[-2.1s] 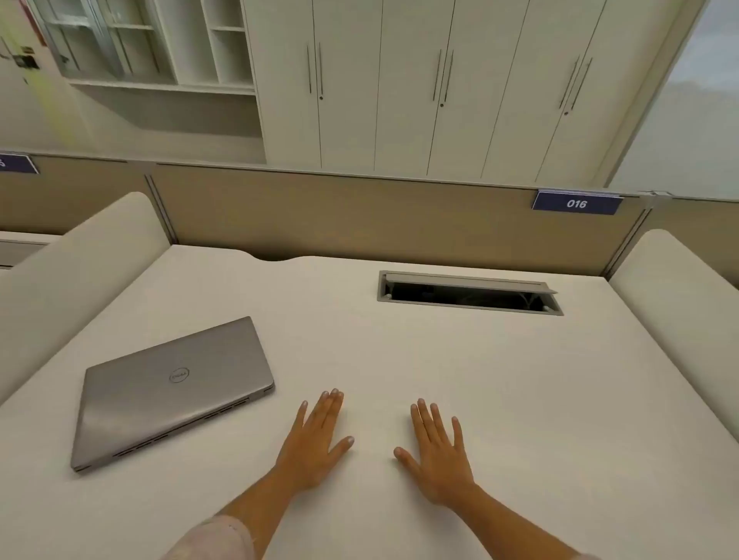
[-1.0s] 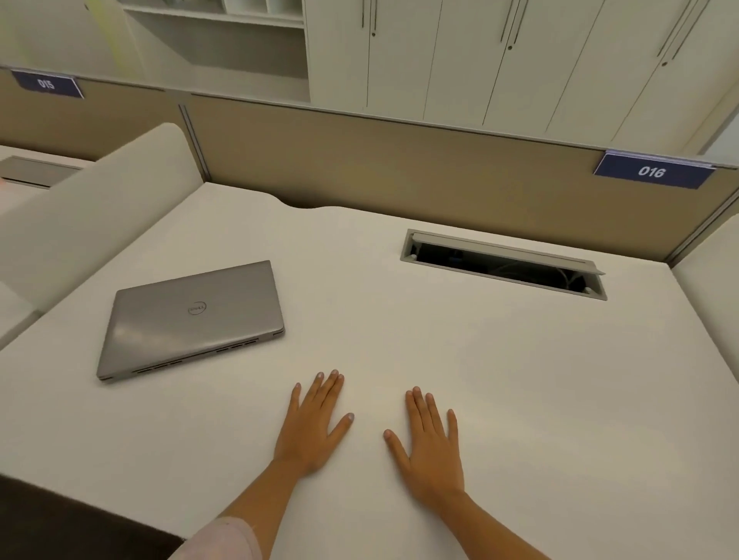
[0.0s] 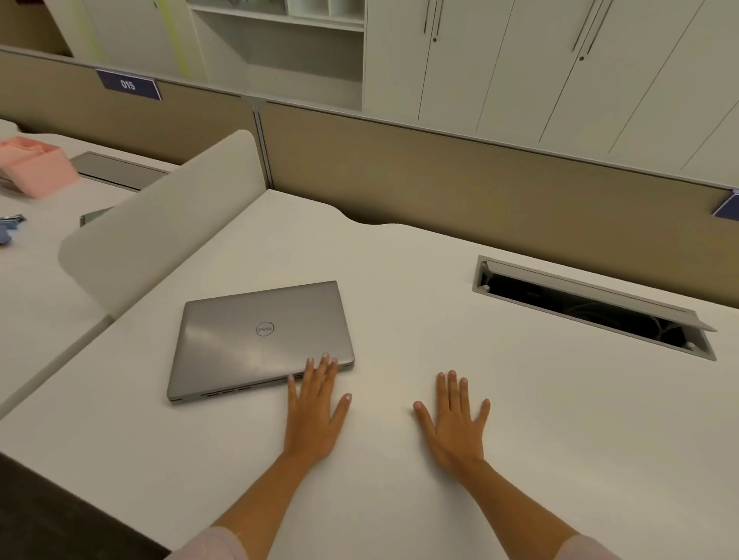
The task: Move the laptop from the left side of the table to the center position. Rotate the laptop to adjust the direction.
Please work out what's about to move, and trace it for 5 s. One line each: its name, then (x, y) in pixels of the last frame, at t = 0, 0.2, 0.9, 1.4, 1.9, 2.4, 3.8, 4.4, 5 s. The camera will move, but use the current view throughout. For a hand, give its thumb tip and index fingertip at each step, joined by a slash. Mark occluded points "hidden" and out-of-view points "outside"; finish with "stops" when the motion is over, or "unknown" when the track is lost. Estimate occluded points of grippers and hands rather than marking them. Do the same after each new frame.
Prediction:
silver Dell laptop: (263, 334) (263, 334) (263, 331) (276, 342) (363, 376) (460, 416) (478, 421) (479, 421) (476, 413)
left hand: (346, 393)/(333, 360) (310, 360)/(291, 332) (228, 335)/(180, 340) (213, 318)/(188, 346) (307, 331)/(285, 356) (425, 347)/(391, 361) (423, 411)/(370, 385) (438, 369)/(417, 375) (527, 329)/(493, 335)
right hand: (423, 403)/(448, 372) (374, 380)/(398, 351) (315, 327)/(348, 316) (331, 329)/(348, 339) (439, 375)/(440, 393) (546, 458)/(541, 473) (501, 403)/(519, 382) (504, 392)/(516, 402) (478, 431)/(493, 463)

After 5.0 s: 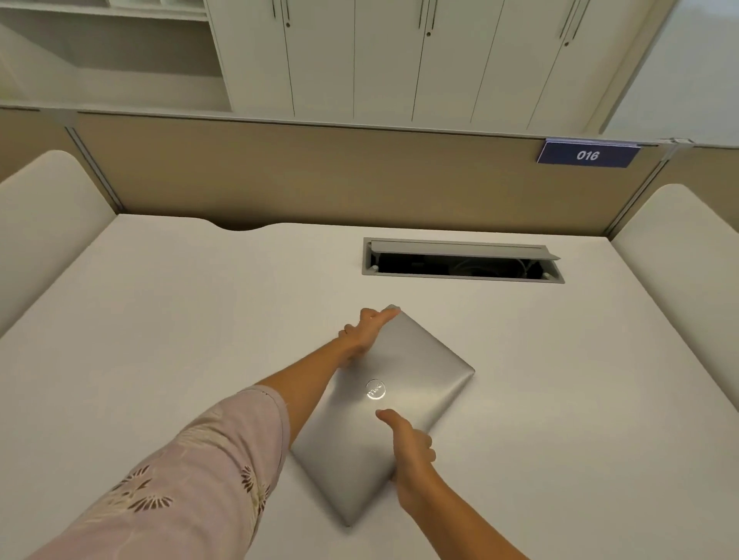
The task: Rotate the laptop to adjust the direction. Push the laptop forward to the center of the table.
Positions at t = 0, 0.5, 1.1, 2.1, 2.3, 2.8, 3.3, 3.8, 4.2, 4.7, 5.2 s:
silver Dell laptop: (375, 395) (375, 397) (375, 398) (370, 388) (370, 386) (377, 386) (391, 388) stops
left hand: (400, 303)/(382, 314) (401, 344)/(383, 324) (376, 494)/(347, 405) (342, 419)/(300, 378) (324, 393)/(271, 401) (301, 345)/(294, 376) (320, 340)/(316, 366) (374, 406)/(344, 362) (379, 448)/(376, 401) (376, 443)/(376, 396) (388, 469)/(383, 421)
right hand: (378, 412)/(404, 434) (357, 441)/(375, 449) (411, 444)/(402, 364) (408, 397)/(419, 351) (425, 374)/(447, 345) (437, 369)/(448, 365) (459, 382)/(466, 377) (425, 402)/(442, 367) (402, 444)/(408, 399) (401, 438)/(407, 395) (408, 462)/(414, 413)

